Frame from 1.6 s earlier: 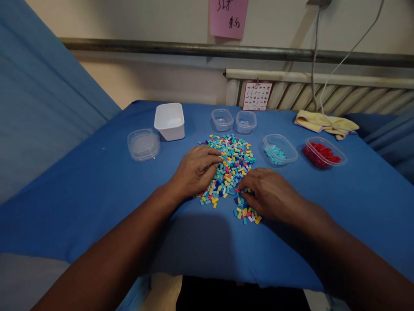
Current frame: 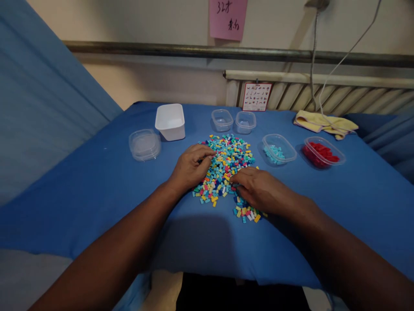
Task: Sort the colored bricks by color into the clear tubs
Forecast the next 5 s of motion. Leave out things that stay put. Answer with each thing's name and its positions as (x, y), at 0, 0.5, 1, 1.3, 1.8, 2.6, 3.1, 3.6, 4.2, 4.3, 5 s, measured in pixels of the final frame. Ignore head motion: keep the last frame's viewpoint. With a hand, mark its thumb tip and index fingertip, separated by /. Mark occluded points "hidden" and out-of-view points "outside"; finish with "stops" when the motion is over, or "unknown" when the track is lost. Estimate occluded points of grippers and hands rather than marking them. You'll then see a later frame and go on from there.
light blue brick: (232, 184) (263, 154) hidden hidden hidden hidden hidden hidden hidden hidden hidden
light blue brick: hidden hidden hidden hidden hidden hidden hidden hidden hidden (227, 191) (278, 142)
right hand: (239, 187)/(232, 187) (265, 158)/(258, 157) (234, 187)/(229, 189) (237, 188)/(230, 191) (247, 183)/(240, 185) (242, 194)/(242, 198) (263, 159)/(260, 157) (233, 192)/(229, 193) (230, 193)/(230, 197) (231, 193)/(231, 198) (282, 145)/(277, 142)

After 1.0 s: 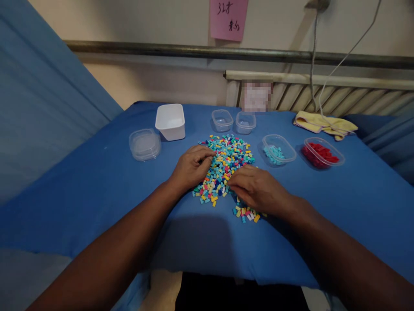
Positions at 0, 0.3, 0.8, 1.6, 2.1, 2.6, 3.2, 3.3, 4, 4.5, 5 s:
light blue brick: hidden hidden hidden hidden hidden hidden hidden (226, 191) (278, 143) hidden hidden
right hand: (233, 187)/(229, 189) (237, 188)/(230, 191) (247, 184)/(240, 185) (242, 194)/(242, 198) (263, 159)/(260, 158) (233, 192)/(229, 194) (230, 193)/(230, 197) (231, 193)/(231, 198) (282, 145)/(276, 142) (242, 177)/(231, 174) (243, 182)/(235, 181)

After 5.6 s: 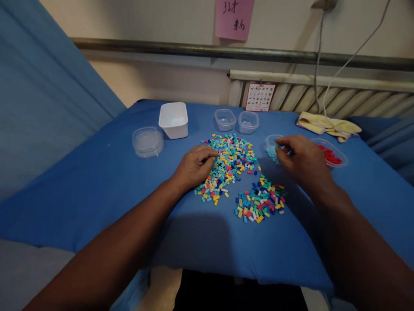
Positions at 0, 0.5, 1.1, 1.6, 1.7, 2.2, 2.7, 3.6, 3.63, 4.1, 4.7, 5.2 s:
light blue brick: hidden hidden hidden hidden hidden hidden hidden hidden hidden hidden (245, 168) (279, 147)
right hand: (276, 151)/(272, 145) (249, 174)/(239, 163) (259, 174)/(245, 170) (250, 182)/(242, 185) (250, 182)/(242, 185) (252, 181)/(246, 183) (248, 181)/(247, 184) (240, 183)/(237, 185) (240, 184)/(238, 186) (249, 172)/(241, 168) (249, 177)/(247, 177) (281, 148)/(277, 149)

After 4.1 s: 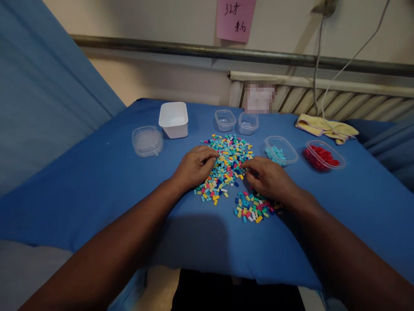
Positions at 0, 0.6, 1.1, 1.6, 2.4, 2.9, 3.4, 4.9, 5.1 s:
light blue brick: hidden (245, 169) (279, 148) hidden hidden hidden hidden hidden hidden
light blue brick: hidden hidden hidden hidden (243, 171) (275, 147) hidden hidden hidden
right hand: (249, 173)/(241, 168) (249, 177)/(247, 177) (281, 149)/(277, 149) (244, 173)/(238, 173) (245, 173)/(242, 174) (278, 151)/(272, 147) (253, 169)/(251, 171) (277, 152)/(272, 146) (245, 179)/(230, 172)

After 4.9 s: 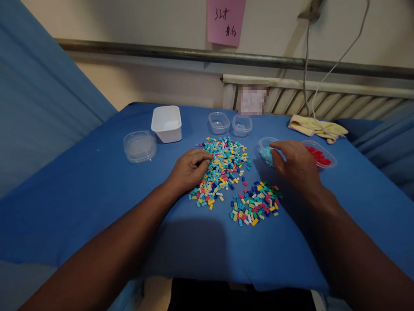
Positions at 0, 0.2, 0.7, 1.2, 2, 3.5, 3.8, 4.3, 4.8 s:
light blue brick: hidden hidden hidden hidden hidden hidden hidden (224, 185) (267, 148)
right hand: (271, 154)/(265, 148) (240, 182)/(225, 176) (238, 190)/(221, 186) (242, 193)/(233, 192) (239, 194)/(229, 191) (250, 196)/(239, 196) (237, 195)/(230, 197) (237, 190)/(226, 189) (267, 154)/(263, 149)

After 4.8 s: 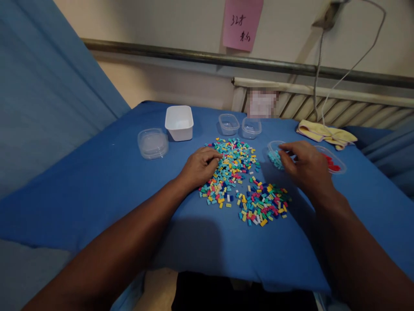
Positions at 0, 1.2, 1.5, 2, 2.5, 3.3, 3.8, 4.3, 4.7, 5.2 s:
light blue brick: hidden hidden (230, 185) (260, 159) hidden hidden hidden hidden hidden hidden
right hand: (279, 155)/(274, 150) (244, 185)/(241, 186) (236, 187)/(232, 189) (264, 166)/(259, 161) (239, 184)/(236, 186) (244, 179)/(237, 176) (288, 154)/(285, 145) (210, 214)/(206, 217) (237, 174)/(228, 174) (237, 194)/(228, 200)

